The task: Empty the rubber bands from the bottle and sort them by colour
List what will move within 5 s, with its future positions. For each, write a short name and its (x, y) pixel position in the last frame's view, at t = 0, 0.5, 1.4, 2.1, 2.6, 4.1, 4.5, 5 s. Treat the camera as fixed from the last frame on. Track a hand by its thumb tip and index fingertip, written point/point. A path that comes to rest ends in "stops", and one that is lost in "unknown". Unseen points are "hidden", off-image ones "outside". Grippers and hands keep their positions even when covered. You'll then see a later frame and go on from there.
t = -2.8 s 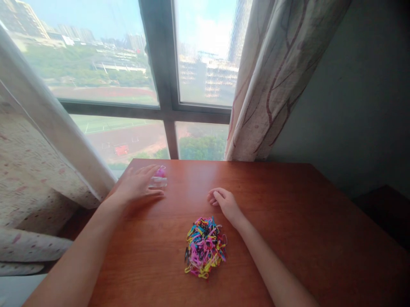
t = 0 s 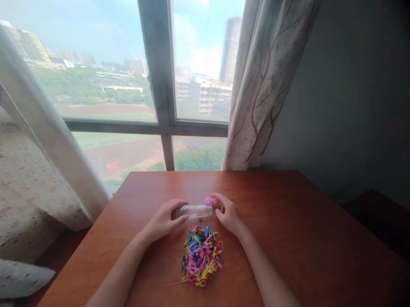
pile of multicoloured rubber bands: (202, 254) (202, 254) (202, 254) (202, 254) (202, 254) (204, 249) (205, 243) (203, 246)
left hand: (187, 216)/(190, 206) (188, 217)/(189, 205) (189, 214)/(189, 205) (189, 214)/(190, 205) (174, 201)/(174, 199) (200, 281)/(199, 261) (201, 259)/(197, 249) (197, 265)/(186, 255)
right hand: (219, 211)/(210, 197) (219, 211)/(212, 194) (219, 210)/(212, 195) (219, 210)/(212, 195) (224, 206)/(220, 197) (224, 255)/(218, 253) (219, 244)/(216, 246) (221, 237)/(220, 242)

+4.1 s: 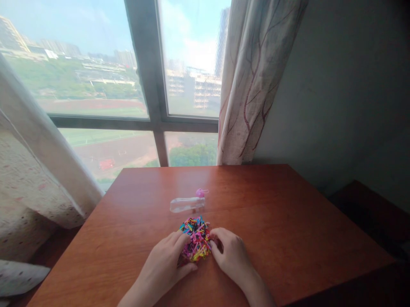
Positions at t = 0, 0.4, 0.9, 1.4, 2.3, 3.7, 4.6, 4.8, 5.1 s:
red rubber band: hidden hidden hidden hidden (209, 212) (227, 207) (222, 206) stops
left hand: (191, 267)/(191, 249) (192, 247)/(189, 239) (189, 253)/(178, 244) (184, 251)/(183, 253) (180, 215)/(178, 219) (179, 224)/(181, 225) stops
right hand: (215, 243)/(209, 241) (210, 233)/(207, 235) (212, 227)/(210, 231) (213, 219)/(210, 222) (213, 213)/(208, 214) (229, 209)/(228, 210) (224, 207)/(222, 210) stops

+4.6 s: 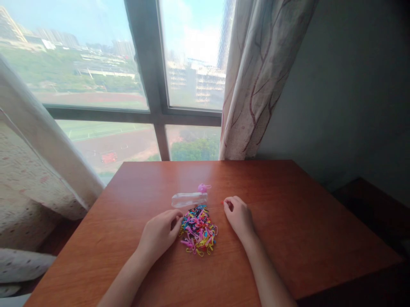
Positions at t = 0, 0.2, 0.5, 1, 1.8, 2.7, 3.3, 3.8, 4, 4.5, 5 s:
black rubber band: hidden hidden hidden hidden hidden (204, 219) (236, 201) (243, 201) stops
left hand: (181, 220)/(183, 221) (181, 220)/(183, 221) (181, 219)/(183, 220) (193, 235)/(195, 236) (191, 222)/(191, 225) (197, 227)/(198, 227) (192, 223)/(193, 224) (191, 223)/(193, 224) (191, 223)/(193, 224) (191, 223)/(193, 224) (190, 230)/(195, 225)
right hand: (227, 203)/(224, 206) (227, 203)/(224, 206) (227, 204)/(224, 203) (219, 209)/(215, 211) (217, 211)/(213, 213) (208, 220)/(207, 221) (240, 202)/(238, 204) (246, 204)/(244, 205) (245, 204)/(244, 202) (245, 204)/(243, 204) (236, 201)/(236, 200)

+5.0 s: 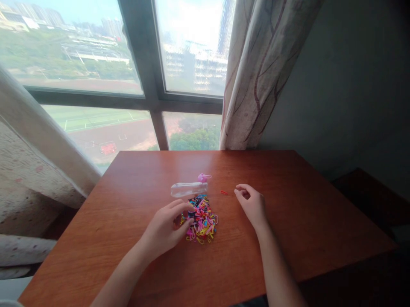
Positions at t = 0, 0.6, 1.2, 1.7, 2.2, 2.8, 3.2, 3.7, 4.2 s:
left hand: (190, 219)/(194, 214) (192, 219)/(197, 219) (189, 215)/(197, 212) (190, 215)/(196, 212) (190, 215)/(196, 213) (190, 216)/(195, 214) (190, 216)/(196, 213) (190, 216)/(196, 212) (200, 219)/(200, 213)
right hand: (237, 191)/(236, 189) (210, 216)/(208, 213) (210, 210)/(208, 211) (209, 217)/(207, 215) (210, 210)/(210, 213) (210, 214)/(209, 214) (212, 213)/(209, 213) (211, 214)/(211, 214) (208, 211)/(209, 213)

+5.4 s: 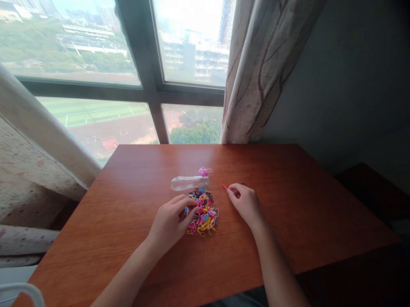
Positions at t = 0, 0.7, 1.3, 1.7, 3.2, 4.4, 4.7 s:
yellow rubber band: hidden hidden hidden hidden (213, 217) (212, 216) (233, 204)
left hand: (196, 208)/(198, 209) (216, 194)/(212, 197) (225, 192)/(221, 186) (210, 198)/(208, 201) (197, 231)/(200, 226) (194, 228)/(201, 222) (193, 229)/(200, 222)
right hand: (230, 190)/(228, 193) (229, 194)/(228, 196) (231, 197)/(228, 198) (227, 202)/(224, 204) (219, 220)/(212, 219) (216, 221)/(210, 222) (237, 209)/(232, 209)

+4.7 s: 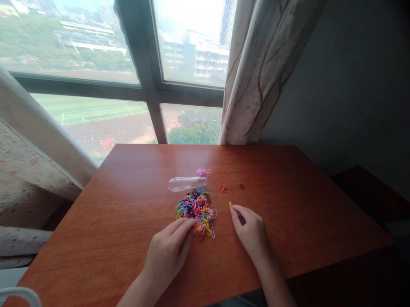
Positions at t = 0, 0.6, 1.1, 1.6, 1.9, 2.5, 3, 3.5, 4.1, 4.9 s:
red rubber band: hidden (196, 223) (224, 188) stops
pink rubber band: (213, 232) (213, 232) (213, 232) (213, 232) (213, 232) (213, 232) (212, 233) (211, 231) (245, 201) (242, 202)
left hand: (190, 231)/(197, 224) (191, 230)/(196, 225) (220, 191)/(218, 195) (221, 188)/(220, 188) (209, 201)/(210, 201) (195, 244)/(197, 245) (197, 240)/(199, 242) stops
right hand: (234, 211)/(229, 211) (230, 214)/(231, 213) (233, 213)/(231, 211) (234, 212)/(231, 212) (230, 220)/(226, 222) (217, 242)/(216, 240) (215, 235)/(215, 240) (216, 231)/(216, 238) (247, 203)/(248, 207) (242, 209)/(239, 206)

